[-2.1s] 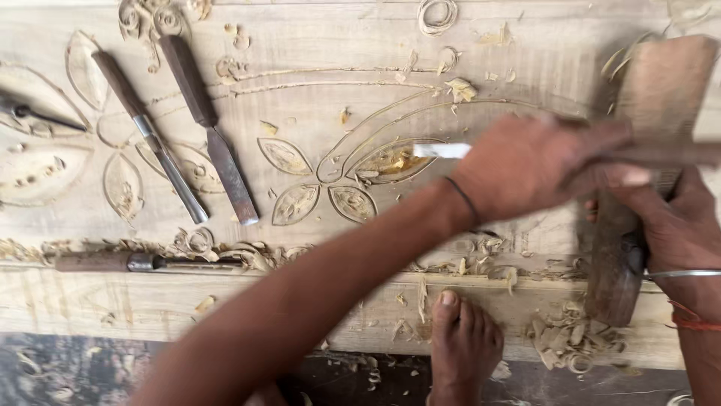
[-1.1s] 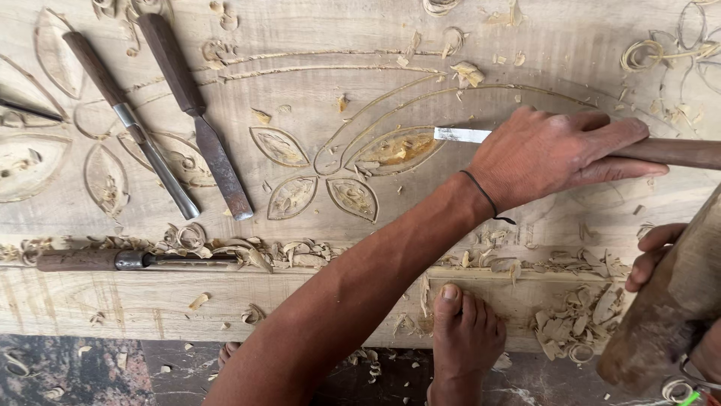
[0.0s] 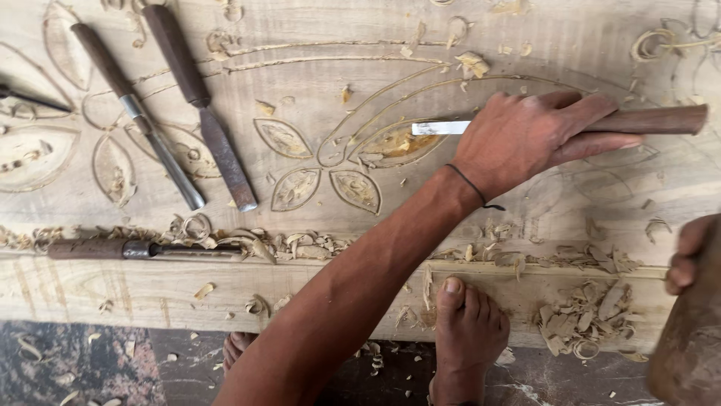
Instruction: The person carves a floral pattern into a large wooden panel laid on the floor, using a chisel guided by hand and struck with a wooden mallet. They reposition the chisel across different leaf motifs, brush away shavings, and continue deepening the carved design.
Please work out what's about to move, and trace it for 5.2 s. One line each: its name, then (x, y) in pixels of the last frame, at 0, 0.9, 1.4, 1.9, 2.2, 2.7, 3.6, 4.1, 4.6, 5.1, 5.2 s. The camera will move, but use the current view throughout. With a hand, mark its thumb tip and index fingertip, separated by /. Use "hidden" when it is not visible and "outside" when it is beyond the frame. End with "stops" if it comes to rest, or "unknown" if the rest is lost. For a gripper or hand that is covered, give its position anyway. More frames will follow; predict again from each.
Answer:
long flat chisel with bright blade and wooden handle: (560, 123) (579, 125) (570, 115) (578, 106) (578, 106) (563, 104) (558, 89) (552, 75) (577, 98) (572, 102) (568, 101)
wooden block mallet: (693, 327) (704, 299) (711, 248) (695, 297) (695, 265) (700, 239) (707, 309) (704, 240) (690, 287) (688, 277) (677, 286)
left hand: (611, 153)/(606, 105) (634, 155)/(632, 112) (626, 146)/(623, 99) (629, 135)/(631, 84) (629, 136)/(629, 86) (615, 131)/(612, 95) (613, 108)/(610, 52) (597, 90)/(586, 39) (642, 121)/(646, 61) (630, 123)/(641, 66) (634, 121)/(644, 62)

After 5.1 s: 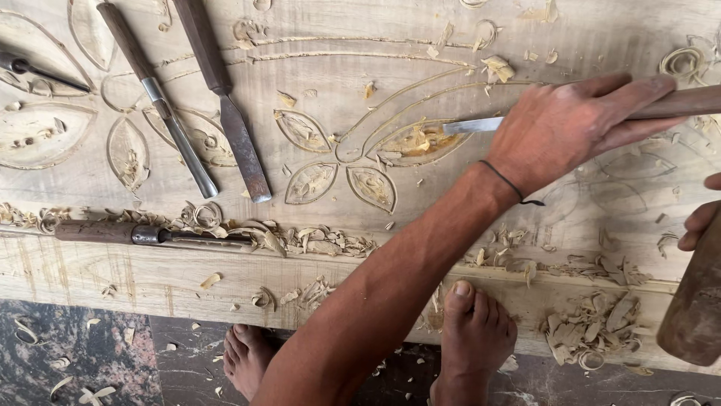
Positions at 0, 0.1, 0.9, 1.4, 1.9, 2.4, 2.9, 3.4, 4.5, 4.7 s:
long flat chisel with bright blade and wooden handle: (591, 113) (587, 111) (580, 111) (580, 102) (572, 92) (567, 88) (543, 89) (370, 70) outside outside
wooden block mallet: (696, 293) (686, 301) (715, 329) (684, 298) (694, 307) (693, 235) (691, 167) (646, 194) (653, 173) (664, 168)
left hand: (649, 137)/(663, 81) (653, 135)/(667, 77) (635, 132)/(642, 82) (640, 122)/(647, 69) (628, 109)/(628, 53) (614, 103)/(612, 48) (605, 94)/(595, 49) outside/(379, 19) outside outside
right hand: (466, 288)/(469, 300) (459, 285)/(469, 287) (467, 286)/(472, 293) (465, 284)/(470, 294) (467, 285)/(472, 293) (465, 286)/(470, 296) (466, 286)/(472, 291) (564, 202)/(583, 184) (614, 151)/(671, 122) (623, 154)/(684, 124)

